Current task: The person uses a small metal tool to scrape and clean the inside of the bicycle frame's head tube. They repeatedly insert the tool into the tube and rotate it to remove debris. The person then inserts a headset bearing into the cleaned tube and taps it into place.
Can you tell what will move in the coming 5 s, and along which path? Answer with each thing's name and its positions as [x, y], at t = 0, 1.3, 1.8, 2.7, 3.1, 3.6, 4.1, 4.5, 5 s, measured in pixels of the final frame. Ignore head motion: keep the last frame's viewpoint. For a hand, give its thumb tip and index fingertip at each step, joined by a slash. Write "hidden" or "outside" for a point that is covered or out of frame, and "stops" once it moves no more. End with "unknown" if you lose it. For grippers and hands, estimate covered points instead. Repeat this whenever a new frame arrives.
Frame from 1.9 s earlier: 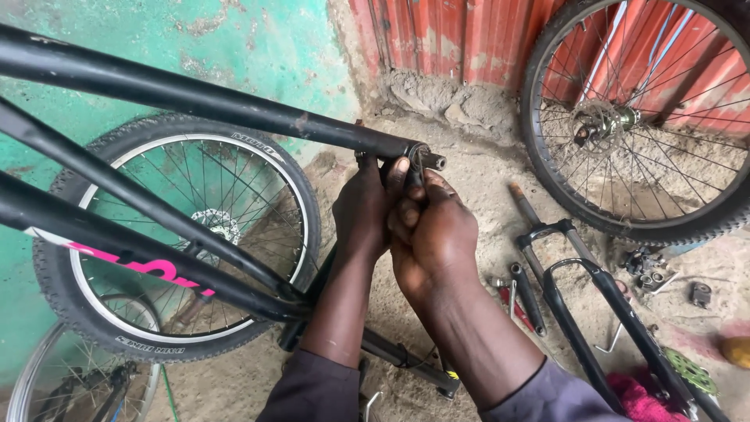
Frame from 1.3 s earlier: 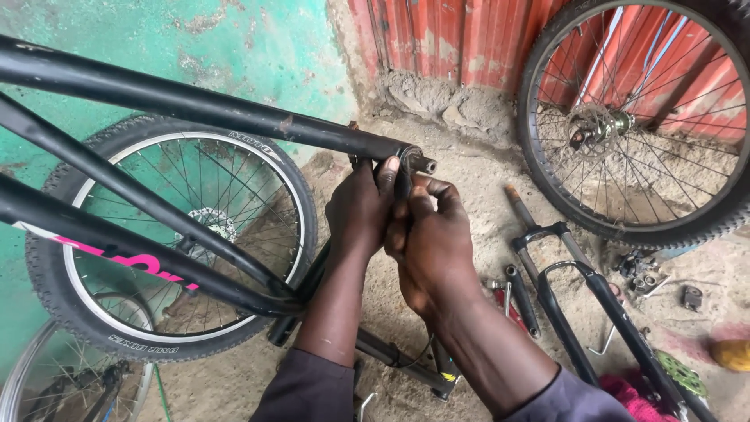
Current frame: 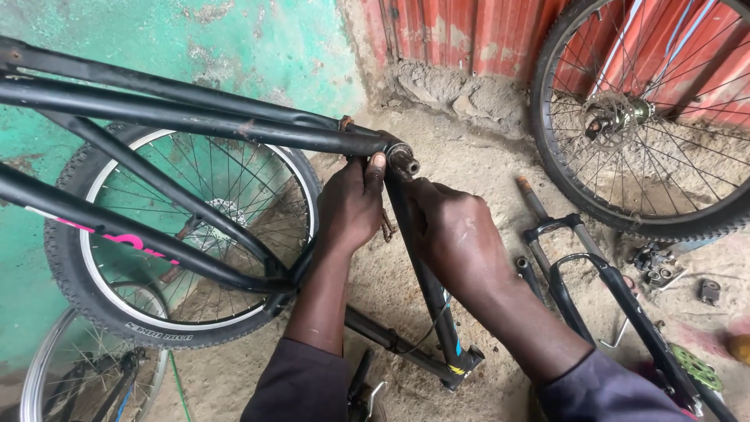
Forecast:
black bicycle frame: [325, 141] [323, 145] [271, 157] [274, 157] [280, 153] [279, 154] [278, 153] [281, 151] [300, 145]
thin metal pick with black handle: [407, 177] [451, 188] [479, 142] [504, 147] [493, 150] [492, 149] [483, 160] [467, 170] [443, 172]
left hand: [380, 160]/[378, 178] [371, 160]/[376, 192] [305, 131]/[346, 146] [310, 131]/[355, 150] [315, 128]/[361, 163] [308, 129]/[356, 172] [307, 130]/[357, 172] [315, 130]/[358, 176] [361, 144]/[364, 184]
right hand: [417, 206]/[405, 197] [438, 225]/[454, 208] [436, 208]/[477, 161] [435, 206]/[496, 167] [431, 208]/[484, 166] [433, 205]/[477, 169] [429, 212]/[468, 176] [421, 217]/[459, 185] [445, 189]/[451, 183]

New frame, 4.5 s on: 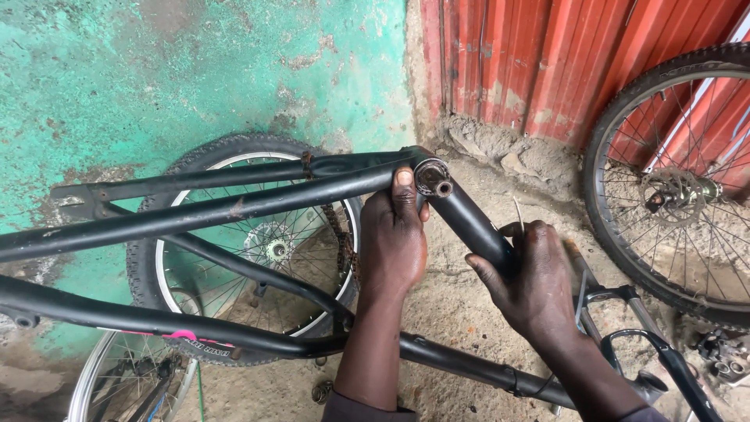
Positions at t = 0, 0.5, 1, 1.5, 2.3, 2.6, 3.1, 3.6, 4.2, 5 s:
black bicycle frame: [354, 184] [374, 182] [393, 181] [399, 175] [408, 176] [417, 177] [418, 178] [419, 176] [421, 179] [397, 176]
thin metal pick with black handle: [520, 220] [496, 219] [515, 205] [510, 208] [512, 206] [513, 205] [521, 206] [526, 204] [489, 216] [484, 222]
left hand: [396, 172]/[425, 216] [431, 187]/[424, 222] [443, 198]/[430, 222] [445, 192]/[433, 217] [456, 192]/[441, 217] [474, 194]/[454, 226] [467, 203]/[454, 224] [465, 199]/[455, 223] [478, 195]/[459, 226] [445, 189]/[435, 220]
right hand: [472, 259]/[510, 233] [498, 236]/[502, 230] [535, 222]/[531, 214] [523, 223]/[520, 213] [524, 219]/[520, 210] [522, 216]/[518, 214] [544, 218]/[538, 217] [545, 215]/[543, 217] [502, 263]/[500, 238] [488, 243]/[481, 222]

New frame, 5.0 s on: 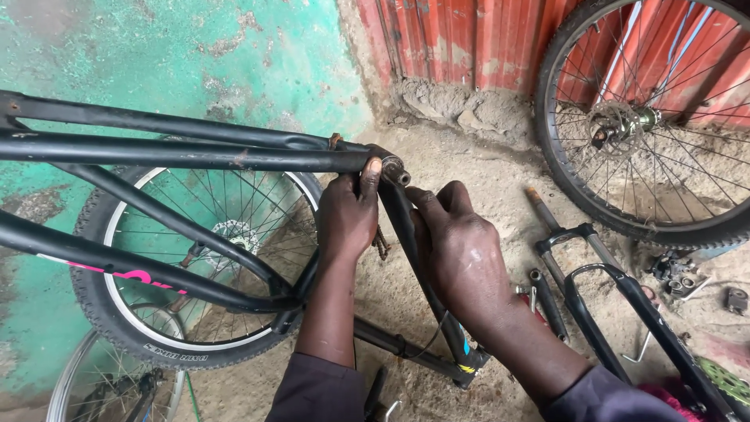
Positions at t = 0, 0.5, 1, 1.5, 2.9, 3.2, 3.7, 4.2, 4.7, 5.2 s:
black bicycle frame: [321, 161] [337, 158] [326, 162] [307, 170] [324, 159] stops
thin metal pick with black handle: [408, 193] [409, 187] [423, 203] [453, 251] [442, 203] [423, 180] [416, 185] [422, 181] stops
left hand: [371, 166]/[372, 199] [391, 163]/[386, 187] [378, 169]/[378, 203] [357, 173]/[364, 205] [370, 165]/[375, 189] [370, 168]/[374, 203] [375, 170]/[375, 200] stops
right hand: [415, 215]/[406, 194] [412, 204]/[412, 189] [446, 212]/[434, 209] [460, 257]/[456, 246] [461, 220]/[448, 203] [445, 199]/[436, 183] [440, 204]/[426, 185] [447, 197]/[433, 184] [444, 192]/[431, 188] [441, 193]/[428, 190]

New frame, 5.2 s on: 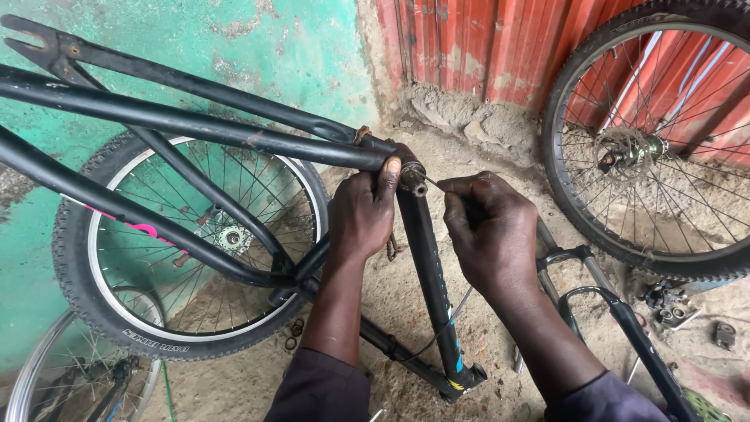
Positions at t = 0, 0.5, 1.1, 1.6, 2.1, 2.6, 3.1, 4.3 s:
black bicycle frame: [340, 155] [339, 159] [350, 158] [351, 160] [347, 153] [346, 157] [346, 158] [371, 151]
thin metal pick with black handle: [436, 184] [430, 181] [434, 181] [427, 172] [435, 197] [443, 219] [437, 209] [438, 194]
left hand: [391, 165]/[387, 201] [389, 169]/[389, 207] [400, 171]/[391, 208] [406, 172]/[396, 209] [406, 196]/[400, 207] [398, 172]/[395, 209] [391, 166]/[393, 207] [425, 167]/[412, 194]
right hand: [455, 199]/[443, 194] [454, 188]/[450, 198] [465, 182]/[454, 184] [458, 177]/[431, 177] [404, 188]/[425, 198] [450, 227]/[452, 217] [450, 218]/[442, 217] [452, 212]/[433, 205]

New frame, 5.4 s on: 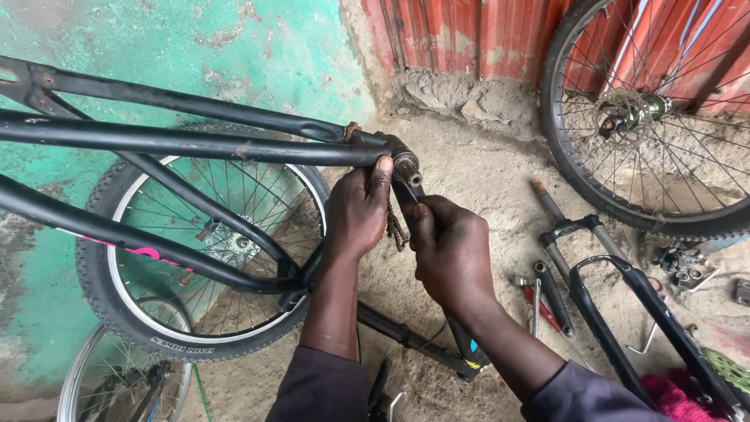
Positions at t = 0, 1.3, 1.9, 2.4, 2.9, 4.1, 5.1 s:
thin metal pick with black handle: [411, 193] [405, 201] [427, 191] [431, 192] [429, 194] [426, 168] [442, 167]
left hand: [382, 164]/[388, 193] [375, 162]/[380, 195] [380, 160]/[383, 192] [384, 161]/[383, 191] [386, 160]/[388, 194] [399, 167]/[394, 200] [393, 159]/[390, 192]
right hand: [422, 208]/[405, 212] [416, 220]/[392, 226] [443, 205]/[423, 195] [443, 205]/[426, 179] [444, 201]/[427, 176] [458, 169]/[445, 170] [464, 181]/[451, 169]

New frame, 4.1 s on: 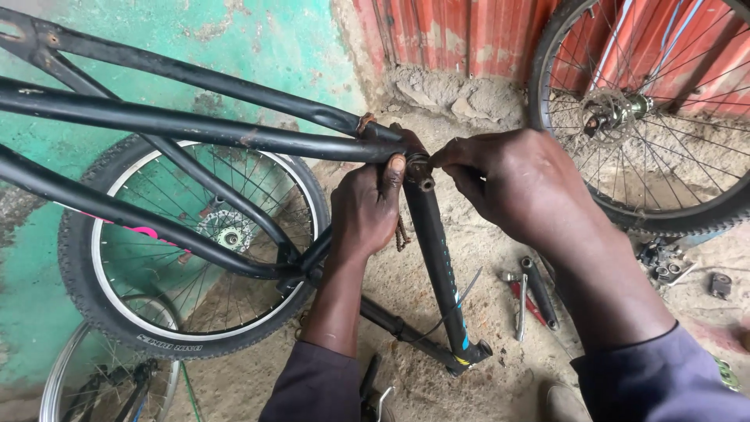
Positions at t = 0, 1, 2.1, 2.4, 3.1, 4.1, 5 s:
black bicycle frame: [345, 149] [342, 141] [354, 150] [362, 150] [350, 142] [358, 143] [340, 156]
thin metal pick with black handle: [427, 162] [442, 162] [446, 166] [436, 158] hidden [493, 159] [466, 181]
left hand: [400, 161]/[394, 195] [394, 153]/[390, 187] [410, 161]/[406, 189] [415, 163]/[413, 197] [422, 194]/[419, 194] [419, 163]/[414, 182] [398, 165]/[397, 200]
right hand: [458, 163]/[445, 164] [463, 175]/[451, 164] [468, 171]/[458, 163] [446, 165]/[436, 164] [392, 163]/[421, 182] [517, 163]/[527, 152] [488, 197]/[481, 195]

